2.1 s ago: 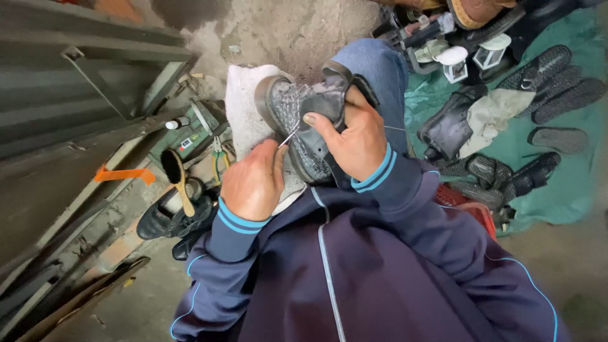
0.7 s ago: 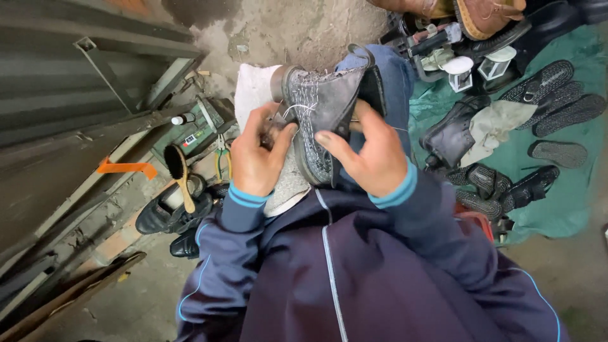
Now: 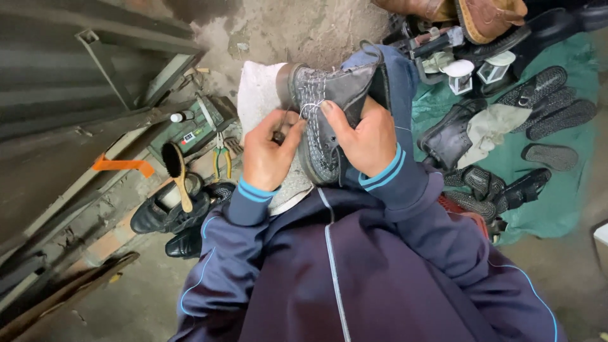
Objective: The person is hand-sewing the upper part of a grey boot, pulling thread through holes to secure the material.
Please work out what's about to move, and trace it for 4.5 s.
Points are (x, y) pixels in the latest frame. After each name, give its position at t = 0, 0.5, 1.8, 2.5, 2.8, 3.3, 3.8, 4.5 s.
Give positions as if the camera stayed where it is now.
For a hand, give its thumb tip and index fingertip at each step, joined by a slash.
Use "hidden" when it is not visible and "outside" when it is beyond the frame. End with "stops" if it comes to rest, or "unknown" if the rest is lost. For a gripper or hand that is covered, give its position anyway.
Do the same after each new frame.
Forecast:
grey leather boot: (331, 114) (325, 116) (335, 115) (331, 116) (332, 116) (339, 116) stops
stitching awl: (278, 136) hidden (286, 142) (264, 152) hidden hidden hidden hidden
white thread: (310, 107) (312, 130) (313, 119) (305, 121) (317, 107) (327, 110) (334, 104) (332, 106)
left hand: (300, 123)/(298, 122) (305, 151)/(298, 175) (305, 132)/(307, 129) (286, 141)/(286, 127) (309, 119)/(308, 118) (320, 118)/(317, 120) (327, 115)/(326, 113) (329, 120)/(328, 116)
right hand: (327, 100)/(331, 101) (326, 92)/(331, 97) (386, 143)/(385, 134) (416, 138)/(420, 132) (353, 133)/(355, 119) (347, 152)/(355, 169) (399, 147)/(384, 170) (361, 155)/(379, 125)

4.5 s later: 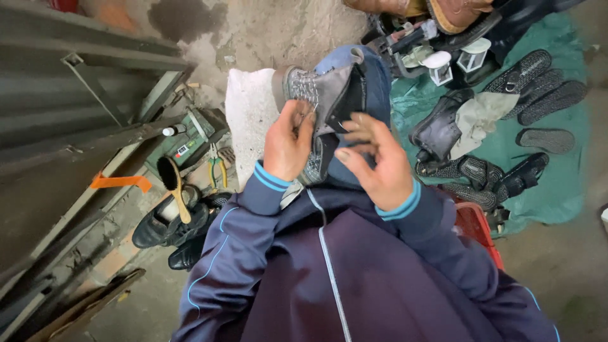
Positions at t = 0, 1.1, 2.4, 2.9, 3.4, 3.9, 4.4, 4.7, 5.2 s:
grey leather boot: (323, 114) (307, 189) (308, 158) (316, 117) (329, 137) (322, 119) (320, 117) (319, 120) (316, 119)
stitching awl: hidden hidden hidden hidden (292, 129) (295, 119) (300, 119) (301, 118) (303, 115)
white thread: (314, 106) (296, 134) stops
left hand: (309, 118)/(309, 115) (288, 197)/(272, 178) (187, 159)/(198, 160) (251, 145)/(243, 126) (280, 157)/(285, 131) (277, 139)/(293, 120) (278, 146)/(292, 119) (290, 149)/(304, 116) (280, 134)/(297, 106)
right hand: (339, 149)/(355, 119) (334, 186)/(315, 175) (315, 174)/(309, 164) (305, 113)/(325, 132) (325, 126)/(327, 123) (320, 116)/(322, 101) (322, 118)/(333, 140) (318, 121)/(316, 121) (325, 133)/(335, 123)

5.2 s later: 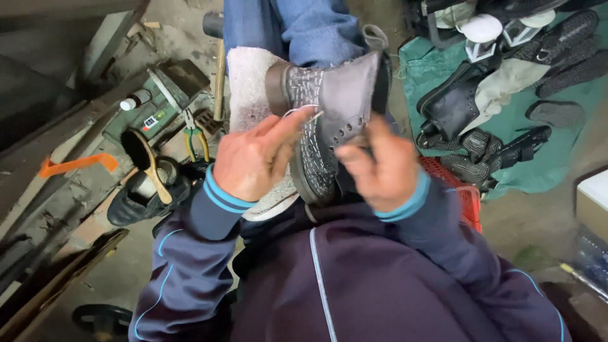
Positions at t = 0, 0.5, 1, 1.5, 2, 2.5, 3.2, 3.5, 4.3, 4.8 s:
stitching awl: (313, 117) (311, 116) (309, 116) (307, 115) (284, 127) (269, 132) (282, 116) (290, 115) (287, 144) (312, 125)
white thread: (302, 108) (310, 109) (338, 117) (313, 107) (306, 112) (300, 112) (308, 108) (304, 106) (306, 115) (315, 108)
left hand: (283, 138)/(307, 106) (285, 126)/(302, 118) (293, 121)/(297, 121) (304, 115)/(296, 120) (303, 127)/(264, 139) (266, 139)/(250, 156) (277, 110)/(286, 111) (281, 108)/(295, 89) (284, 131)/(268, 156) (297, 109)/(300, 109)
right hand: (343, 150)/(353, 130) (354, 111)/(354, 114) (417, 145)/(403, 149) (346, 130)/(352, 130) (349, 135)/(347, 121) (428, 129)/(422, 123) (326, 93)/(341, 112) (331, 98)/(341, 113) (324, 106)/(336, 120) (383, 141)/(386, 140)

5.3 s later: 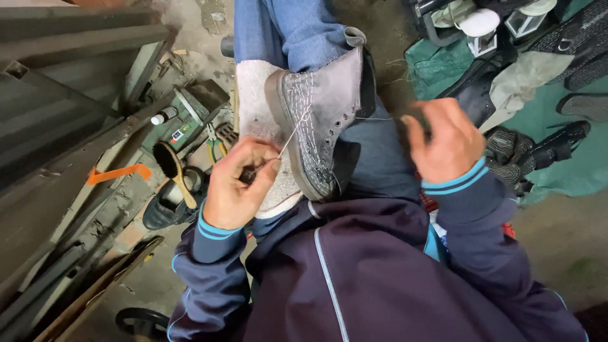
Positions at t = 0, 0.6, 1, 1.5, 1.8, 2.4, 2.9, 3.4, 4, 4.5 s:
stitching awl: (249, 175) (267, 174) (279, 175) (279, 177) (275, 176) (291, 151) (305, 128) (307, 123) (308, 123) hidden
left hand: (277, 165)/(279, 164) (291, 162)/(293, 161) (297, 164)/(291, 171) (294, 162)/(290, 173) (291, 160)/(287, 171) (267, 154)/(278, 145) (285, 154)/(302, 131) (285, 149)/(307, 128) (288, 148)/(308, 126) (300, 135)/(323, 115)
right hand: (412, 117)/(412, 107) (378, 134)/(381, 142) (366, 120)/(376, 135) (344, 123)/(345, 128) (335, 139)/(340, 150) (336, 117)/(340, 140) (331, 112)/(339, 150) (331, 111)/(339, 152) (331, 112)/(339, 151) (329, 118)/(344, 146)

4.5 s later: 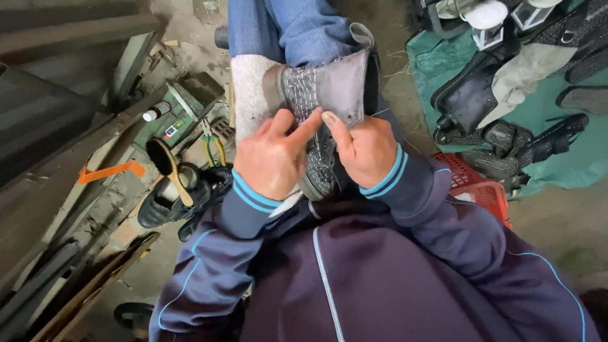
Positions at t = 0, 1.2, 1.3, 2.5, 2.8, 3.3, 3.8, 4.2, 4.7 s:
stitching awl: hidden hidden hidden hidden (286, 128) (255, 135) (240, 146) (293, 133) (318, 181)
white thread: hidden (305, 117) (307, 117) (308, 115) (297, 121) (288, 116) (293, 117) (300, 118) (302, 130)
left hand: (298, 134)/(323, 114) (293, 125)/(295, 126) (295, 125)/(295, 127) (306, 121)/(292, 132) (309, 124)/(270, 143) (274, 139)/(248, 150) (263, 131)/(262, 140) (287, 127)/(293, 110) (325, 165)/(308, 188)
right hand: (330, 117)/(344, 145) (343, 133)/(346, 133) (348, 139)/(347, 134) (347, 123)/(342, 123) (336, 119)/(338, 118) (360, 127)/(359, 125) (335, 138)/(340, 113) (318, 99)/(345, 133) (321, 95)/(346, 119)

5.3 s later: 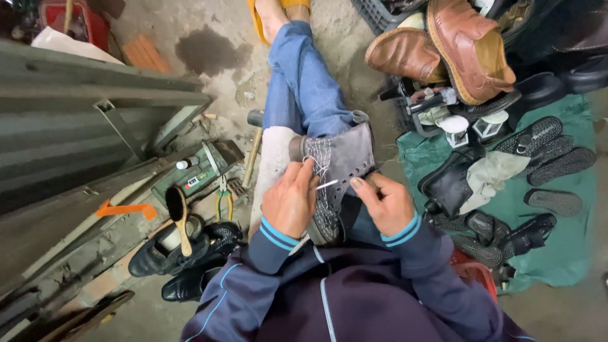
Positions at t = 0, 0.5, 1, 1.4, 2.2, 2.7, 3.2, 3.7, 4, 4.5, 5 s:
stitching awl: (324, 185) (315, 188) (318, 193) (314, 194) (322, 182) (277, 206) (298, 218) (305, 218) (307, 218) (307, 220) (280, 206)
white thread: (316, 165) (314, 168) (316, 169) (316, 174) (318, 168) (313, 181) (323, 185) (327, 182) (326, 182) (327, 182) (314, 176)
left hand: (315, 180)/(313, 161) (308, 179)/(306, 167) (311, 180)/(313, 168) (313, 184)/(307, 182) (314, 172)/(312, 170) (299, 198)/(298, 200) (315, 207)/(315, 206) (321, 208)/(319, 208) (322, 207)/(319, 209) (322, 208)/(319, 210) (293, 197)/(286, 188)
right hand: (355, 179)/(366, 200) (402, 189)/(403, 181) (361, 187)/(359, 176) (351, 186)/(354, 193) (353, 188)/(354, 193) (397, 198)/(402, 197) (349, 187)/(347, 189) (399, 166)/(390, 176) (350, 180)/(345, 184) (343, 174)/(336, 172) (348, 183)/(354, 205)

